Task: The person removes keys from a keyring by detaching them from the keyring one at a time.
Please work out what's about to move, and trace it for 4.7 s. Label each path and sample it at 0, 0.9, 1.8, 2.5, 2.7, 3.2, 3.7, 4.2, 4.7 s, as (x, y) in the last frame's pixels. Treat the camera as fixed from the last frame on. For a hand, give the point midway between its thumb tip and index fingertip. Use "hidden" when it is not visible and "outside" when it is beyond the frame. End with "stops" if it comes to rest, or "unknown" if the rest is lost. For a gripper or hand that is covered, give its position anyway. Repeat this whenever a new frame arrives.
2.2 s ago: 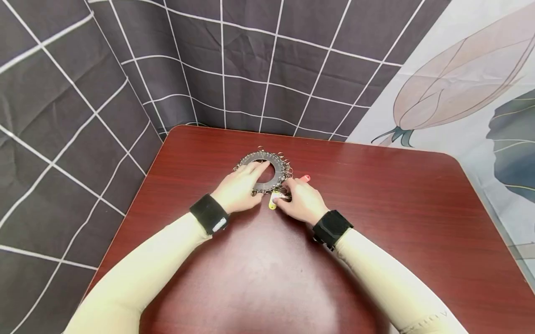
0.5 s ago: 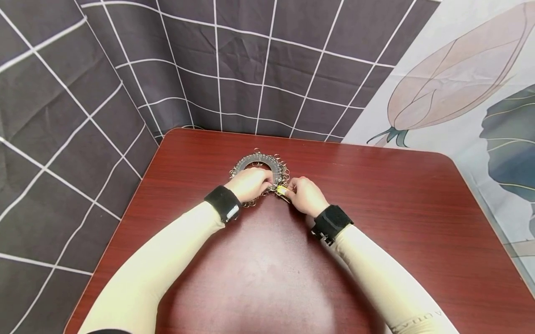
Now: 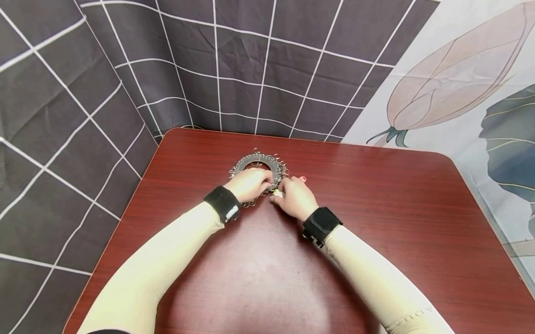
silver key with yellow tag: (279, 194) (283, 188) (287, 191) (288, 193) (288, 194) (291, 191) stops
right hand: (280, 197) (285, 188) (285, 191) (284, 192) (284, 192) (285, 191) stops

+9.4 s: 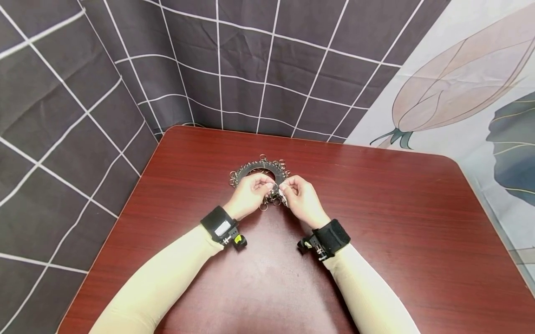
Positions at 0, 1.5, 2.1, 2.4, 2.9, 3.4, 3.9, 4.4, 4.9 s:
silver key with yellow tag: (284, 197) (288, 192) (292, 192) stops
left hand: (277, 186) (281, 193) (279, 188) (280, 189) (281, 197) (279, 195) (278, 192) (278, 195) (281, 199)

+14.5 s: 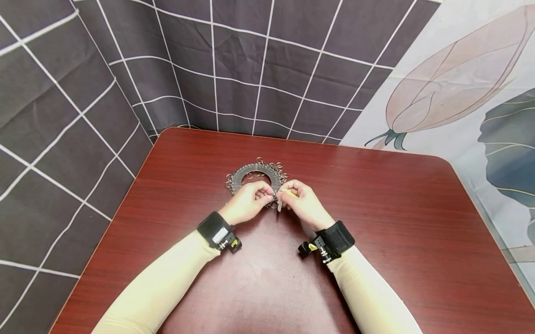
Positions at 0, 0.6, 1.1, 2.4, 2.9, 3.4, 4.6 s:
silver key with yellow tag: (283, 199) (283, 202) (282, 201) (282, 202) (290, 197) (315, 201) (364, 201)
left hand: (276, 198) (273, 193) (275, 197) (274, 198) (274, 201) (268, 195) (264, 195)
right hand: (283, 194) (281, 197) (282, 195) (282, 197) (292, 188) (314, 189) (368, 194)

